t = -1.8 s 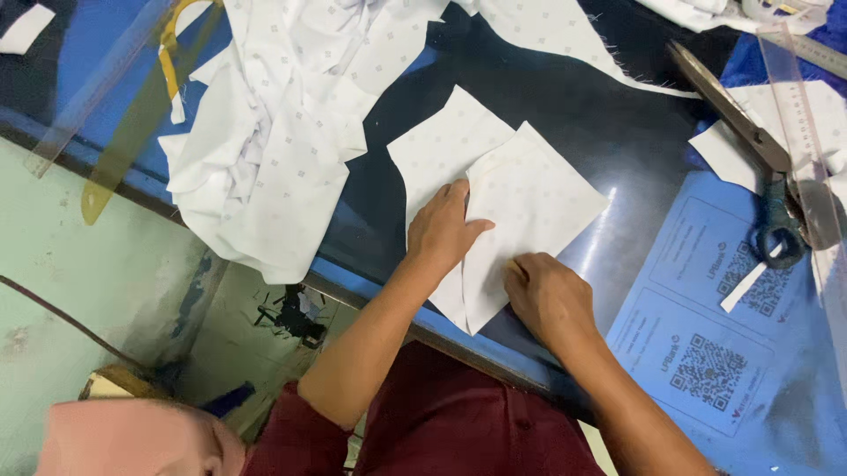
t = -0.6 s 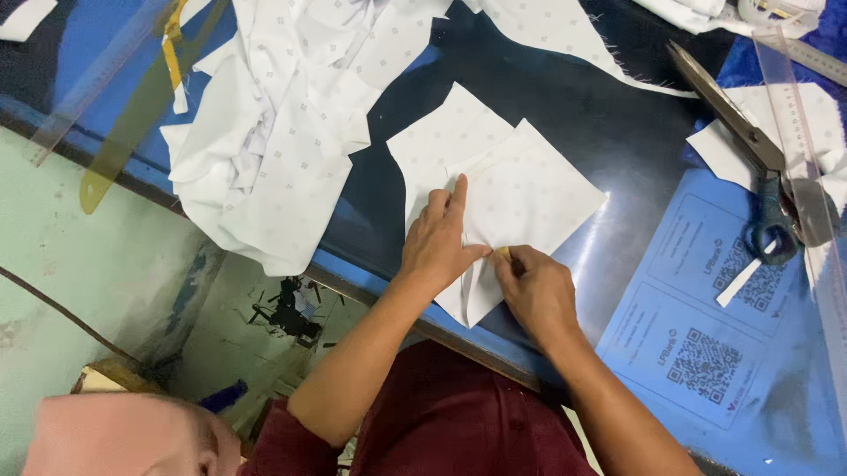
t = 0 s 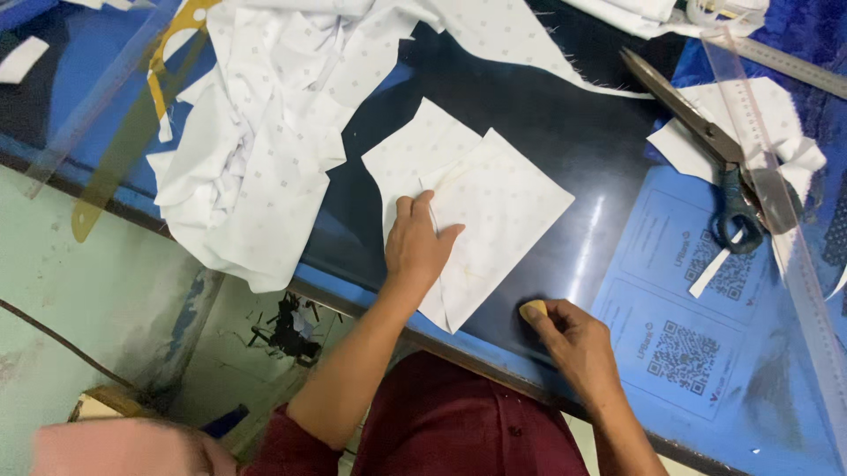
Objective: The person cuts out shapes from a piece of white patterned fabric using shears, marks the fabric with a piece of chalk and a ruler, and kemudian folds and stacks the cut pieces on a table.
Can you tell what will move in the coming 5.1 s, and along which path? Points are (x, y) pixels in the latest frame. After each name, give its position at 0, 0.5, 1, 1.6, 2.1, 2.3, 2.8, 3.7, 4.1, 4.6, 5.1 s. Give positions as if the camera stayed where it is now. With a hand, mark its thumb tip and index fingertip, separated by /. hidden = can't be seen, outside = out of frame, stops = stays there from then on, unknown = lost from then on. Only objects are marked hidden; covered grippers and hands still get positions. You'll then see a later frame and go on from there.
white patterned sleeve piece: (467, 212) (460, 208) (489, 224) (542, 258) (497, 243) (494, 242) (481, 232) stops
yellow tailor's chalk: (533, 309) (703, 331) (712, 336) (725, 337) (725, 337) (718, 329) (681, 293) (793, 359) outside outside hidden
large tailor's shears: (721, 149) (721, 149) (721, 149) (721, 149) (721, 149) (721, 149) (721, 149) (726, 152) (743, 157) (796, 257) (789, 261)
clear ruler with red markings: (783, 231) (783, 231) (783, 231) (783, 231) (783, 231) (783, 231) (827, 274) outside stops
large crumpled white fabric remnant: (265, 132) (265, 132) (265, 132) (265, 132) (265, 132) (265, 132) (265, 132) (265, 132) (265, 132) (265, 132) (296, 93)
small white fabric offcut: (682, 148) (682, 148) (682, 148) (682, 148) (682, 148) (682, 148) (682, 148) (682, 148) (682, 148) (682, 148) (597, 91)
left hand: (460, 227)/(427, 194) (477, 226)/(472, 224) (605, 301)/(599, 306) (442, 189)/(430, 180) (480, 178)/(473, 184) (465, 216)/(455, 183) (457, 205)/(441, 176) (682, 130)/(725, 110) (699, 141)/(719, 132) (803, 208)/(824, 210) (616, 88)/(619, 89)
right hand: (528, 310)/(528, 320) (694, 329)/(697, 329) (723, 325)/(743, 332) (654, 302)/(659, 291) (631, 297)/(660, 290) (680, 336)/(699, 330) (783, 293)/(831, 285) (693, 301)/(705, 303) outside (743, 296)/(778, 270) (751, 292)/(768, 309)

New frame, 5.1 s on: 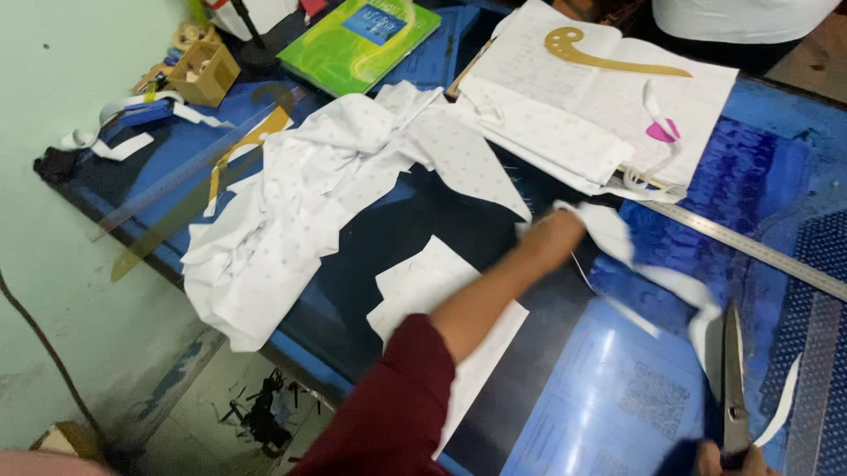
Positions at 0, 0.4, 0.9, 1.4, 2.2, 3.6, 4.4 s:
white patterned sleeve piece: (437, 304) (437, 304) (436, 328) (442, 329) (442, 328) (440, 315) (532, 316)
large tailor's shears: (735, 410) (716, 392) (699, 396) stops
small white fabric offcut: (556, 227) (232, 144) hidden hidden hidden hidden hidden
left hand: (567, 227)/(571, 228) (221, 168)/(222, 154) (397, 263)/(385, 243) (409, 283)/(395, 269) (404, 280)/(391, 272) (399, 273)/(397, 231) (517, 164)/(525, 152)
right hand: (706, 439)/(725, 462) (704, 419)/(732, 427) (472, 341)/(483, 354) (475, 344)/(501, 354) (475, 336)/(504, 335) (407, 299)/(440, 271) (511, 313)/(558, 295)

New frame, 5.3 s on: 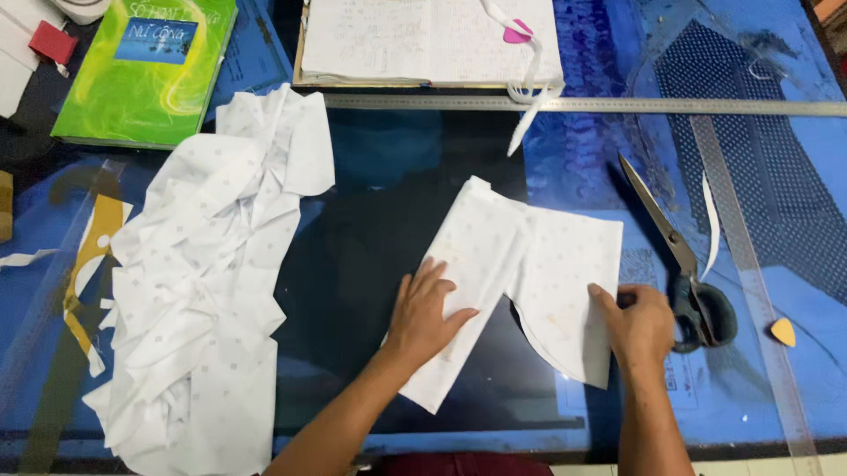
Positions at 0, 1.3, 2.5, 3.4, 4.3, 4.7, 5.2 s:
white patterned sleeve piece: (566, 284) (656, 247) (476, 320) (467, 308) hidden hidden hidden
large crumpled white fabric remnant: (205, 284) (205, 284) (205, 284) (205, 284) (205, 284) (205, 284) (263, 259)
stack of cut white fabric panels: (457, 284) (449, 281) (461, 313) (460, 301) (455, 334) (479, 294) (548, 228)
left hand: (474, 313)/(453, 289) (462, 354)/(477, 331) (436, 375)/(444, 341) (482, 399)/(478, 345) (400, 344)/(406, 352) (323, 371)/(302, 352) (344, 367)/(352, 350)
right hand: (593, 292)/(615, 295) (656, 243)/(664, 219) (552, 291)/(556, 286) (521, 331)/(513, 313) unknown

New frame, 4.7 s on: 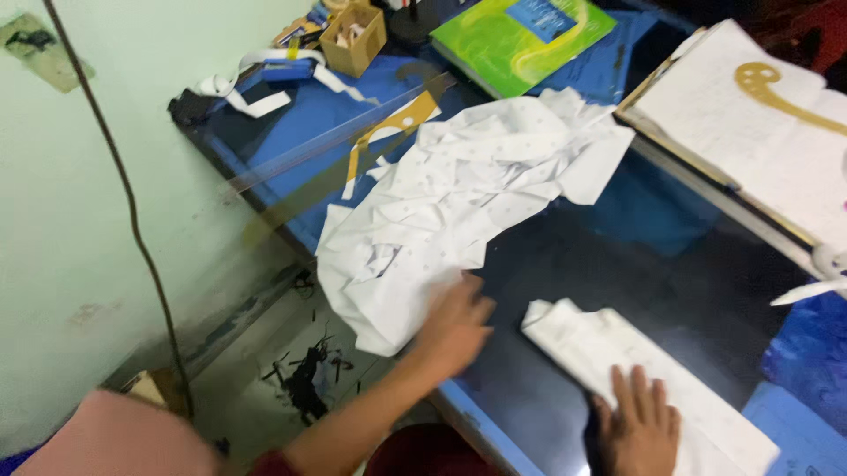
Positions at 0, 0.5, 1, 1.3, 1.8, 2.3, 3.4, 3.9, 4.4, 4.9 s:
large crumpled white fabric remnant: (450, 198) (507, 217) (587, 303) (634, 338) (635, 296) (618, 332) (633, 371) (638, 420) (649, 474) outside
stack of cut white fabric panels: (648, 390) (773, 397) (788, 434) (788, 434) (788, 434) (788, 434) (788, 434) (788, 434) (781, 425) (719, 440)
left hand: (486, 328)/(485, 302) (502, 340)/(516, 334) (623, 351)/(634, 322) (545, 309)/(556, 271) (578, 326)/(586, 302) (540, 366)/(546, 340) (586, 416)/(618, 375) (639, 400)/(619, 380) (759, 393)/(813, 412) (648, 431)/(657, 434)
right hand: (596, 397)/(619, 369) (673, 374)/(727, 357) (610, 408)/(606, 395) (738, 431)/(764, 415) (641, 413)/(662, 378) (602, 376)/(580, 354) (621, 392)/(631, 393) (588, 425)/(633, 416) outside outside

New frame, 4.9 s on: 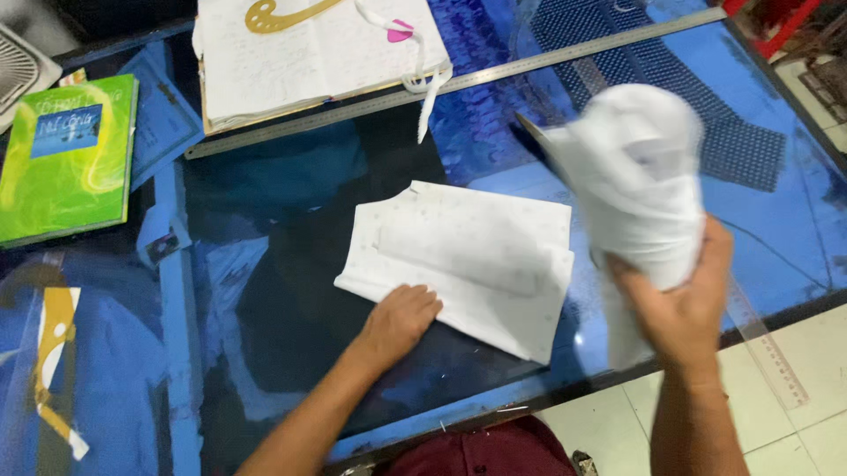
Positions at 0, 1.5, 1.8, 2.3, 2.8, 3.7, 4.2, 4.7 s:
large crumpled white fabric remnant: (642, 198) (448, 288) hidden hidden hidden hidden hidden hidden
stack of cut white fabric panels: (461, 264) (440, 280) (441, 276) (430, 258) (436, 285) (311, 298) (351, 324) (339, 341)
long white fabric strip: (423, 77) (423, 77) (423, 77) (423, 77) (423, 77) (436, 234) (434, 284) (428, 291)
left hand: (433, 310)/(439, 303) (443, 272)/(432, 282) (445, 258)/(433, 262) (438, 222)/(428, 230) (467, 308)/(429, 275) (282, 325)/(357, 310) (330, 325)/(376, 313) (311, 338)/(363, 325)
right hand: (613, 264)/(666, 233) (440, 325)/(446, 280) (452, 317)/(449, 271) (437, 276)/(444, 229) (451, 248)/(432, 249) (417, 278)/(416, 277) (399, 321)/(392, 289) (393, 327)/(399, 301)

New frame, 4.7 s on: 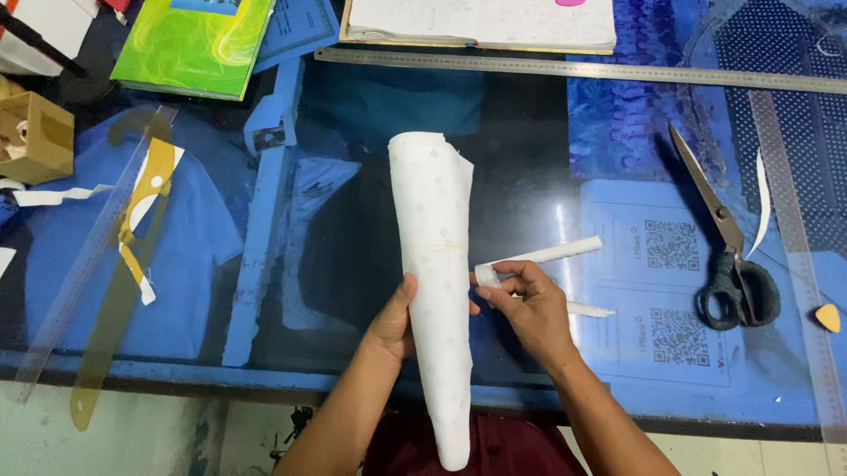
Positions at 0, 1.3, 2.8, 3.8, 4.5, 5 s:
stack of cut white fabric panels: (437, 284) (341, 218) (433, 218) (481, 265) (474, 276) (482, 257)
long white fabric strip: (523, 268) (576, 264) (538, 275) (514, 284) (477, 263) (480, 233)
left hand: (414, 271)/(458, 277) (342, 233)/(343, 227) (444, 244)/(427, 219) (472, 238)/(469, 245) (466, 251)/(463, 253) (473, 239)/(477, 226)
right hand: (482, 290)/(494, 267) (725, 236)/(707, 231) (529, 265)/(525, 285) (496, 236)/(503, 248) (474, 235)/(472, 244) (476, 224)/(474, 233)

